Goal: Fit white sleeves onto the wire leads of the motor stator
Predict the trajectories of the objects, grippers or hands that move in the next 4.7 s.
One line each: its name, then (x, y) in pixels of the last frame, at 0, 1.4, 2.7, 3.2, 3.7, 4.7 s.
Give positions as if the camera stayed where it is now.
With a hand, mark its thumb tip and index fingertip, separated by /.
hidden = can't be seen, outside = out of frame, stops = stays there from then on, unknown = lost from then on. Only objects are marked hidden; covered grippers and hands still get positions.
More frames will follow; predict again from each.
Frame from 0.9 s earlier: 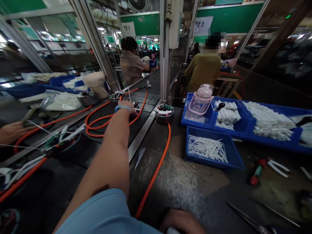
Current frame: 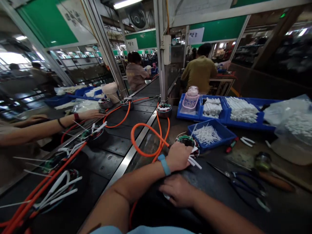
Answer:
motor stator with orange cable: (187, 145) (197, 170) (205, 173) (204, 171) (201, 165) (208, 168)
left hand: (190, 160)/(190, 151) outside (205, 188)/(200, 169) (214, 179)/(203, 168) (213, 187)/(212, 168) (215, 184)/(215, 174)
right hand: (167, 194)/(159, 190) outside unknown

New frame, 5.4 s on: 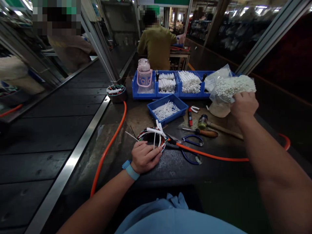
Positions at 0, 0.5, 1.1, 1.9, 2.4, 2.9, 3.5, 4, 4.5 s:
motor stator with orange cable: (152, 140) (151, 143) (152, 148) (154, 144) (153, 144) (150, 143) (150, 143) (150, 141) (152, 147)
white cable tie: hidden hidden (176, 164) (162, 152) (164, 158) (159, 149) (165, 150) hidden hidden
left hand: (159, 153)/(162, 150) (159, 156)/(161, 149) (155, 162)/(153, 145) (162, 146)/(163, 145) (168, 156)/(172, 153) (165, 156)/(159, 150) (165, 157)/(162, 148) (164, 155)/(160, 152) (158, 165)/(156, 142)
right hand: (233, 100)/(232, 101) (233, 109)/(235, 103) (198, 187)/(197, 186) (168, 157)/(172, 151) (166, 159)/(169, 157) (152, 136)/(148, 139) (169, 149)/(160, 146) (160, 148)/(161, 149) (177, 151)/(174, 137)

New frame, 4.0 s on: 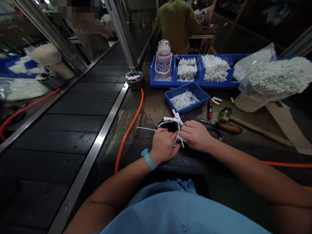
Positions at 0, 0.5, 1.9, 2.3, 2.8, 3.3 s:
motor stator with orange cable: (168, 129) (171, 134) (171, 134) (170, 134) stops
left hand: (181, 144)/(177, 140) (176, 152)/(176, 130) (174, 150)/(178, 124) (161, 143)/(167, 135) (167, 144)/(168, 134) (169, 147)/(168, 134)
right hand: (178, 136)/(178, 138) (195, 142)/(193, 127) (193, 128)/(187, 118) (182, 148)/(173, 138) (173, 144)/(173, 141) (179, 148)/(172, 142)

